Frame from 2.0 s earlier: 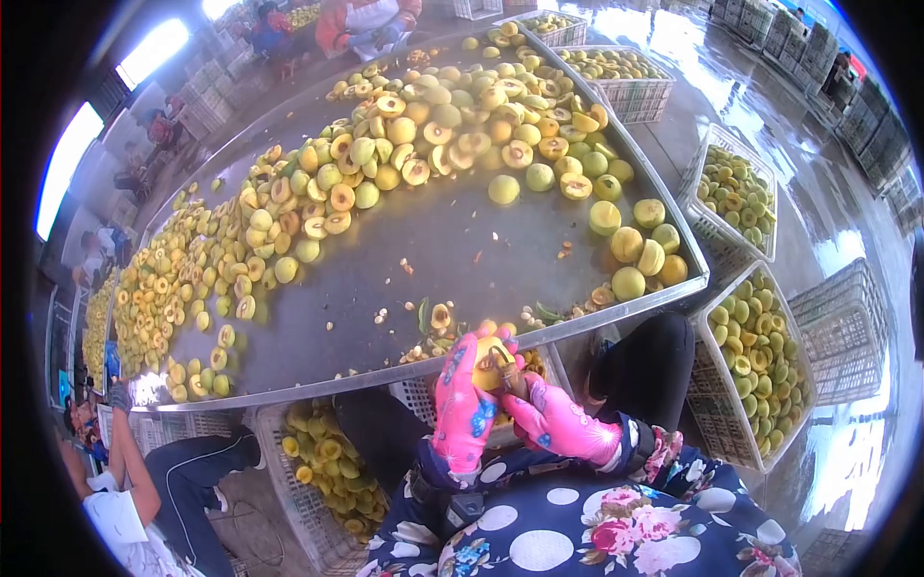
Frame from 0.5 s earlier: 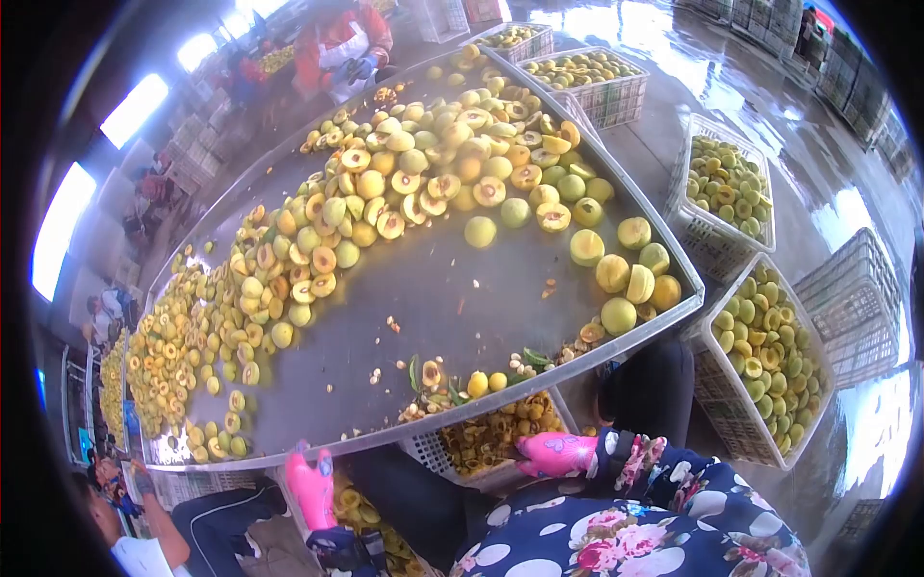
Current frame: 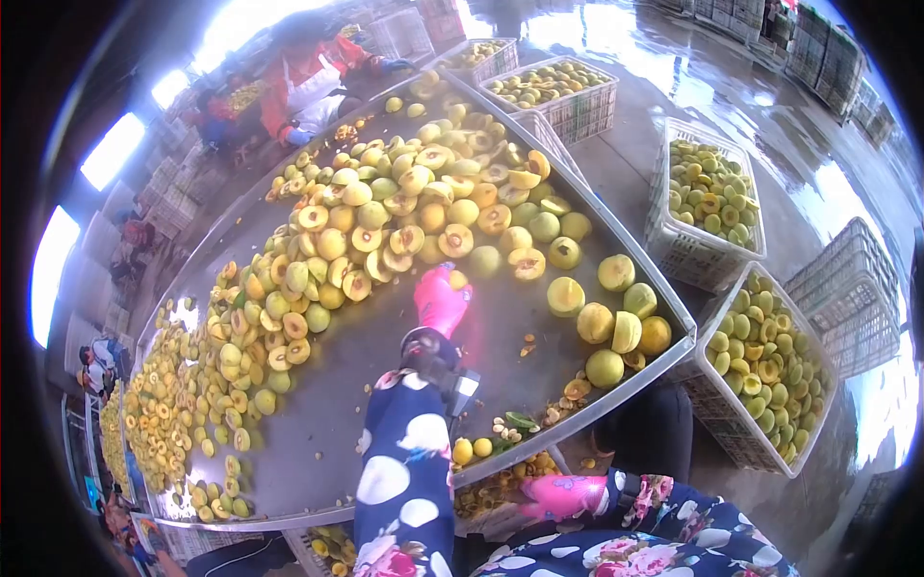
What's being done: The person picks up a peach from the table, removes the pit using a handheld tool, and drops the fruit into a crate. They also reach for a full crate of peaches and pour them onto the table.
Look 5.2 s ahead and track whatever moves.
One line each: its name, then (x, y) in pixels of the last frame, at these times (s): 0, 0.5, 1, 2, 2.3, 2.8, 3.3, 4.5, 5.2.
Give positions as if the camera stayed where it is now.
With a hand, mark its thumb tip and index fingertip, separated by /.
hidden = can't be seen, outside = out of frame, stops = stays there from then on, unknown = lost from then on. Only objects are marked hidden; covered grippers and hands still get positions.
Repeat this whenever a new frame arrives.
wooden-handled pitting tool: (505, 498) (494, 457) (500, 448) (498, 492) (494, 491) (488, 503) (475, 535) (507, 500) (491, 493)
peach half: (456, 280) (450, 435) (487, 473) (475, 486) (479, 485) (474, 482) (464, 487) hidden hidden
peach half: (485, 261) (485, 261) (485, 261) (485, 261) (485, 261) (485, 261) (485, 261) (475, 298) (454, 485)
left hand: (463, 284)/(449, 267) (421, 410)/(459, 404) (476, 458)/(480, 440) (446, 470)/(470, 453) (459, 465)/(479, 457) (451, 464)/(467, 458) (425, 476)/(448, 464) (456, 295)/(475, 279) (420, 473)/(447, 446)
right hand: (521, 510)/(532, 505) (501, 488)/(503, 480) (489, 469)/(495, 451) (506, 518)/(512, 497) (509, 518)/(517, 500) (493, 528)/(504, 528) (494, 558)/(497, 566) (517, 513)/(528, 515) (499, 527)/(499, 510)

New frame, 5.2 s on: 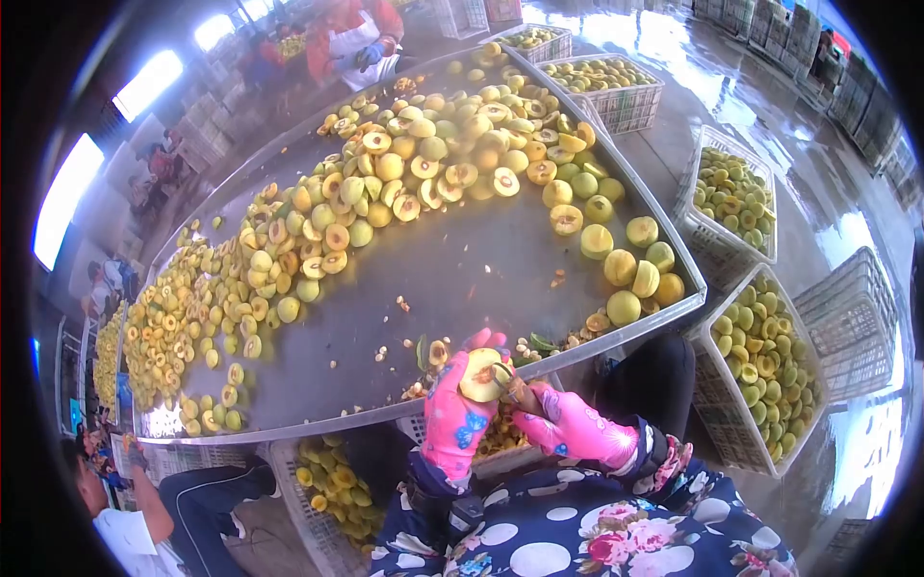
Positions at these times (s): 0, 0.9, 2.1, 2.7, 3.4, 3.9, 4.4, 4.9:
wooden-handled pitting tool: (517, 388) (513, 403) (489, 400) (483, 406) (498, 388) (497, 381) (501, 415) (490, 426)
peach half: (484, 375) (499, 398) (480, 389) (472, 395) hidden hidden (447, 428) (460, 429)
left hand: (456, 353)/(484, 333) (482, 373)/(490, 362) (460, 367)/(461, 358) (450, 370)/(453, 360) (468, 397)/(466, 382) (480, 400)/(479, 386) (446, 405)/(453, 383) (436, 401)/(461, 383)
right hand: (520, 423)/(520, 410) (515, 428)/(506, 407) (497, 422)/(492, 389) (492, 428)/(488, 395) (493, 420)/(498, 400) (496, 416)/(496, 402) (501, 446)/(501, 419) (499, 457)/(500, 436)

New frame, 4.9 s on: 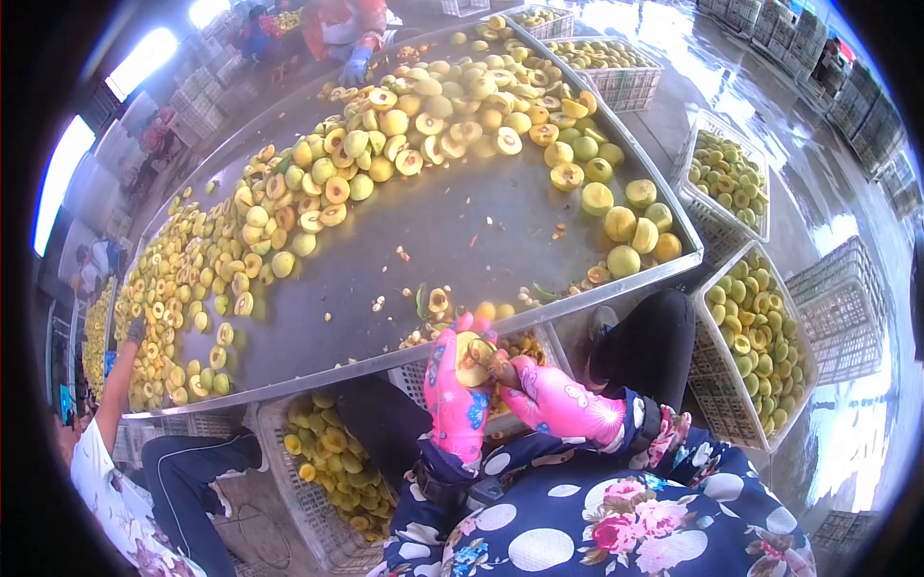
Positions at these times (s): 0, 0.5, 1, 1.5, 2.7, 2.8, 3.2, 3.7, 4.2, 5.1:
wooden-handled pitting tool: (497, 365) (502, 378) (498, 379) (490, 383) (489, 387) (503, 378) (522, 398) hidden hidden hidden
peach half: (471, 359) (486, 361) (484, 361) (483, 361) (483, 363) (489, 357) (314, 425) hidden hidden hidden
peach half: (596, 199) (596, 199) (596, 199) (596, 199) (596, 199) (596, 199) (596, 199) (596, 199) (585, 214) (556, 234)
left hand: (442, 337)/(467, 320) (470, 337)/(486, 329) (477, 332)/(478, 329) (468, 334)/(470, 332) (468, 341)/(478, 335) (472, 343)/(476, 338) (326, 416)/(314, 408) (526, 199)/(520, 169) (616, 168)/(607, 146) (451, 228)/(474, 222)
right hand: (507, 398)/(506, 377) (514, 404)/(513, 383) (507, 399)/(514, 387) (496, 403)/(503, 399) (504, 408)/(524, 420) (516, 402)/(534, 413) (529, 418)/(532, 417) (531, 395)/(533, 393) (539, 390)/(535, 385) (537, 385)/(537, 380)

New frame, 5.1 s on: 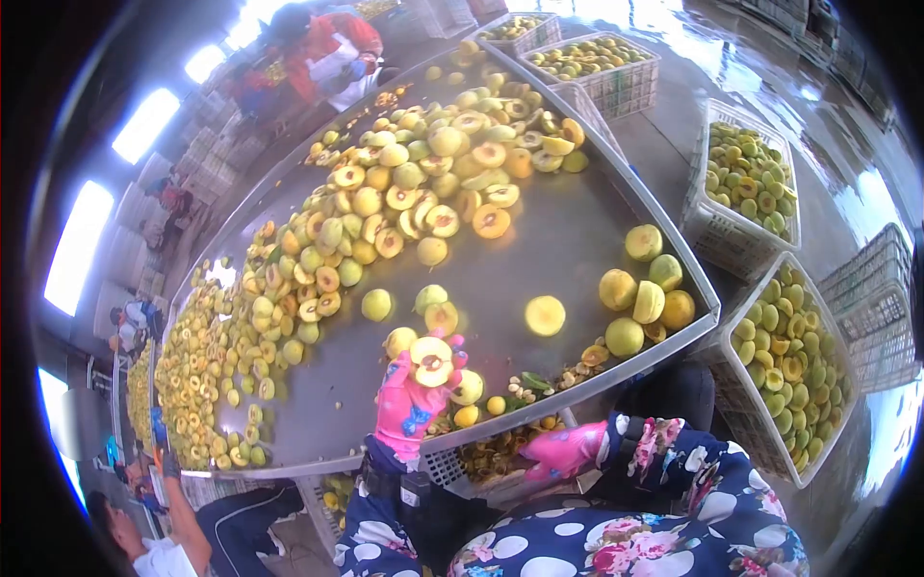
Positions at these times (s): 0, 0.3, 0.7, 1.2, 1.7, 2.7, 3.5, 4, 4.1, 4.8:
wooden-handled pitting tool: hidden (508, 455) (487, 477) (489, 480) (484, 500) (487, 488) (485, 486) (483, 486) (484, 484) (468, 510)
peach half: (430, 361) (424, 415) (455, 463) (451, 485) (452, 493) (466, 479) (470, 475) (470, 473) (470, 474) (470, 481)
left hand: (409, 355)/(439, 335) (385, 403)/(428, 380) (422, 449)/(456, 425) (418, 467)/(446, 446) (418, 474)/(447, 453) (446, 459)/(466, 450) (455, 455)/(459, 453) (463, 457)/(461, 454) stops
right hand: (529, 476)/(533, 466) (509, 481)/(510, 475) (489, 506)/(490, 493) (485, 511)/(485, 494) (491, 527)/(488, 510) (494, 513)/(497, 490) (493, 505)/(495, 488) (494, 505)/(495, 490) (494, 501)/(494, 486) (477, 531)/(500, 533)

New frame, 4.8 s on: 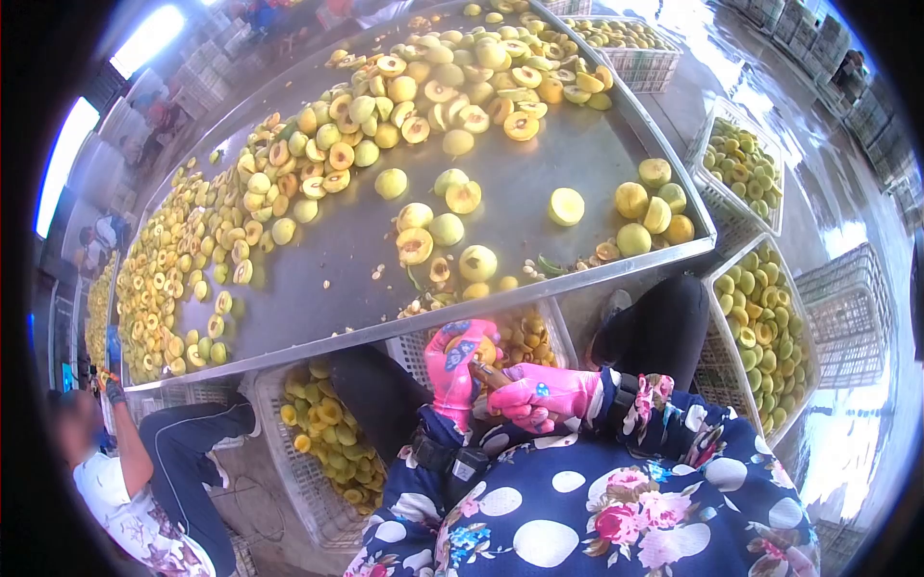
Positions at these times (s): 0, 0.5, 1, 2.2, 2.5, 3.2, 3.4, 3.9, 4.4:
wooden-handled pitting tool: (489, 376) (504, 373) (526, 365) (512, 347) (509, 354) (501, 352) (501, 359) (502, 368) (495, 364)
peach half: (485, 352) (313, 395) hidden hidden hidden hidden hidden hidden hidden
peach half: (414, 245) (414, 245) (420, 242) (468, 338) (470, 340) (482, 344) (485, 345) (491, 350) (339, 368)
left hand: (478, 328)/(479, 323) (299, 373)/(301, 372) (425, 246)/(429, 219) (429, 312)/(471, 298) (436, 317)/(471, 297) (451, 322)/(477, 303) (455, 323)/(481, 307) (474, 326)/(497, 324) (311, 356)/(320, 342)
right hand: (498, 403)/(522, 409) (516, 391)/(523, 379) (533, 387)/(545, 378) (514, 374)/(514, 375) (509, 380)/(510, 384) (500, 382)/(499, 378) (499, 388)/(501, 380) (510, 394)/(522, 412) (507, 391)/(512, 401)

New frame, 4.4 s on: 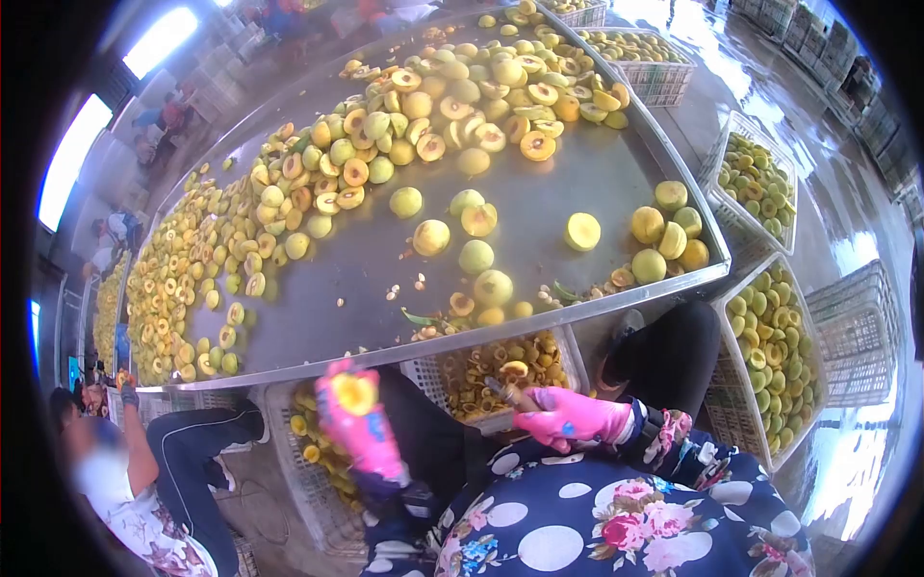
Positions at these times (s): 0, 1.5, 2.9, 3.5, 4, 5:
wooden-handled pitting tool: (508, 392) (502, 366) (507, 388) (534, 398) (537, 378) (547, 322)
peach half: (430, 238) (476, 357) (504, 362) hidden hidden hidden
peach half: (476, 257) (476, 257) (476, 257) (476, 257) (483, 240) (514, 338)
left hand: (326, 379)/(334, 364) (446, 326)/(495, 318) (482, 342)/(497, 329) (325, 386)/(310, 376) (497, 247)/(476, 235) (498, 338)/(511, 306)
right hand: (520, 419)/(524, 428) (514, 397)/(521, 379) (520, 403)/(525, 431) (540, 415)/(551, 405) (562, 416)/(563, 410) (526, 351)/(532, 324)

